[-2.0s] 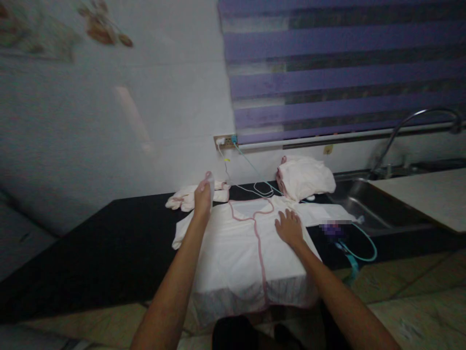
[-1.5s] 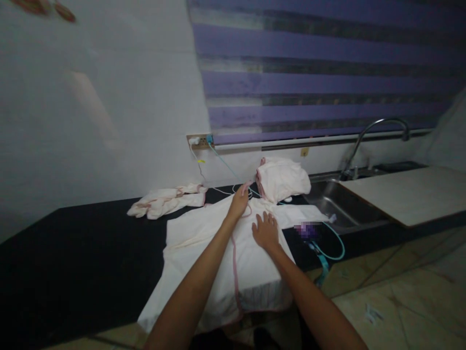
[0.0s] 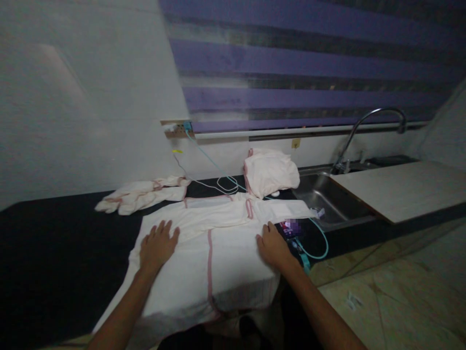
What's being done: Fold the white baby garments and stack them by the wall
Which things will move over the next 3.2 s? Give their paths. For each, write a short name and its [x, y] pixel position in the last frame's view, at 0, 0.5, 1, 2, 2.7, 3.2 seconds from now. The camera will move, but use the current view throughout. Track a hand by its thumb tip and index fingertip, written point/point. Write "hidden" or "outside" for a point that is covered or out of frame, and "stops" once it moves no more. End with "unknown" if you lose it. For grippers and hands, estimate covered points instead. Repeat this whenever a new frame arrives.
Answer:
right hand: [257, 236]/[260, 225] [276, 223]/[277, 221] [275, 208]/[270, 208] [345, 187]/[338, 178] [355, 186]/[351, 180] [353, 169]/[347, 163]

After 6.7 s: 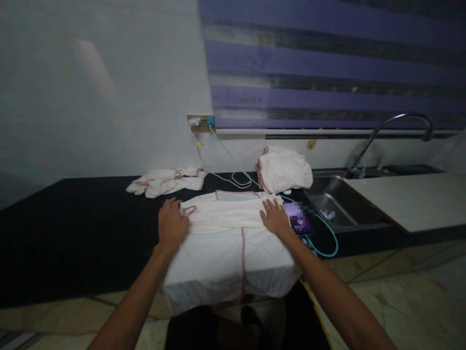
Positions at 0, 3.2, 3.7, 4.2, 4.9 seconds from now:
white baby garment with pink trim: [233, 245] hidden hidden [237, 268] [229, 246]

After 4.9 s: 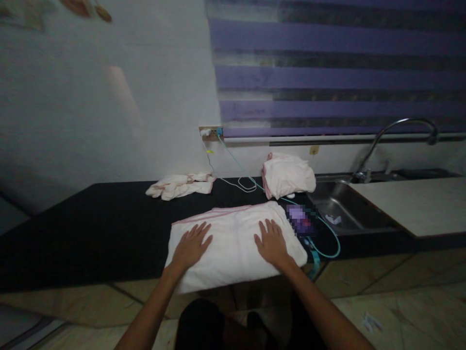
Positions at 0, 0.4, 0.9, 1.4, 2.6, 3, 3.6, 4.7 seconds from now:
white baby garment with pink trim: [234, 245] [219, 246] [228, 245] [241, 248] [238, 249] [241, 263] [243, 285] [239, 235]
left hand: [210, 238]/[210, 227] [207, 271]/[199, 255] [220, 224]/[221, 210] [226, 240]/[221, 229] unknown
right hand: [256, 237]/[260, 223] [244, 221]/[239, 213] [245, 226]/[246, 217] [253, 233]/[248, 222] [281, 283]/[279, 269] [264, 304]/[264, 298] [286, 313]/[282, 293] [272, 209]/[261, 214]

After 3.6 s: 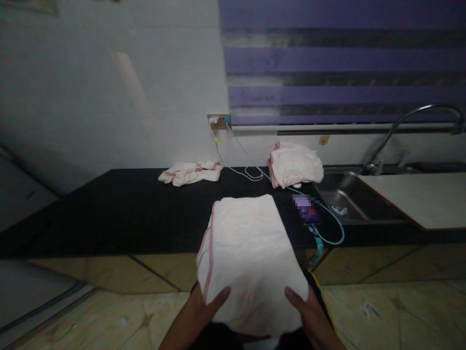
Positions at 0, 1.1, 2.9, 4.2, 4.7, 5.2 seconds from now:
white baby garment with pink trim: [249, 262] [246, 218] [246, 239] [247, 238] [259, 215] [294, 145]
left hand: [225, 287]/[220, 270] [221, 204]/[230, 203] [227, 207]/[226, 208] [225, 215]/[224, 220] [234, 194]/[233, 200] [278, 128]/[276, 131]
right hand: [288, 288]/[285, 272] [278, 196]/[267, 201] [279, 195]/[276, 202] [275, 210]/[271, 206] [291, 197]/[289, 191] [317, 125]/[320, 124]

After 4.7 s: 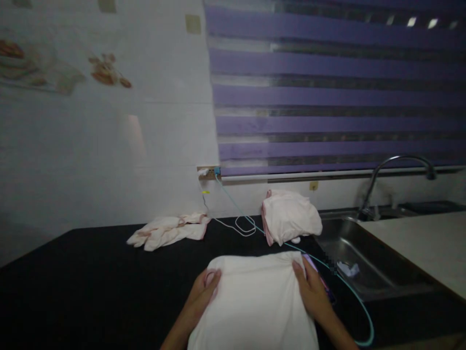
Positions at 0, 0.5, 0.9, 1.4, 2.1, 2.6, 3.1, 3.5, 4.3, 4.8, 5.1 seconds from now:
white baby garment with pink trim: [255, 303] [287, 196] [285, 208] stops
white baby garment with pink trim: [169, 230] [169, 230] [169, 230] [169, 230] [169, 230] [169, 230] [169, 230] [180, 239] [189, 238] [201, 248] [185, 246]
left hand: [221, 270]/[220, 275] [269, 180]/[267, 181] [282, 204]/[282, 201] [256, 244]/[258, 239] [244, 259]/[247, 249] [242, 256]/[245, 252] [202, 245]/[201, 239] [241, 263]/[242, 254] [225, 258]/[221, 249] [212, 246]/[212, 241] [194, 248]/[189, 242]
right hand: [294, 266]/[290, 255] [307, 175]/[309, 174] [284, 204]/[284, 199] [285, 203]/[286, 199] [248, 246]/[245, 245] [247, 254]/[243, 250] [247, 254]/[243, 249] [248, 255]/[243, 250] [246, 247]/[243, 234] [239, 258]/[237, 250] [239, 258]/[236, 250]

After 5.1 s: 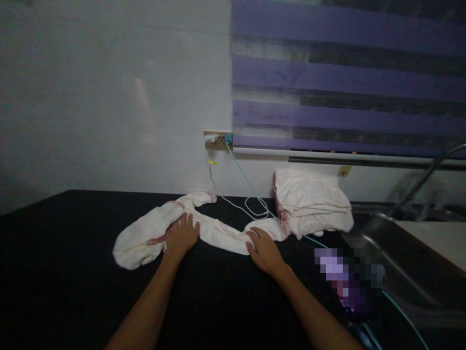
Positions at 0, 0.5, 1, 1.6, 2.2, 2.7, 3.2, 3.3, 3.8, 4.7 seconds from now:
white baby garment with pink trim: [186, 222] [212, 249] [199, 244] [211, 264] [228, 277] [219, 268] [215, 258] [213, 262] [221, 273] [223, 324]
left hand: [196, 224]/[191, 217] [229, 229]/[229, 232] [196, 231]/[199, 233] [215, 219]/[212, 233] [240, 264]/[231, 274] [178, 209]/[169, 209] [250, 259]/[245, 253] [253, 267]/[250, 257] [273, 348]/[293, 327] [245, 311]/[247, 287]
right hand: [248, 243]/[245, 233] [248, 241]/[244, 237] [247, 239]/[246, 227] [243, 243]/[242, 245] [272, 221]/[268, 226] [266, 227]/[265, 223] [254, 238]/[252, 231] [254, 239]/[254, 224] [273, 221]/[270, 225] [307, 214]/[303, 210]

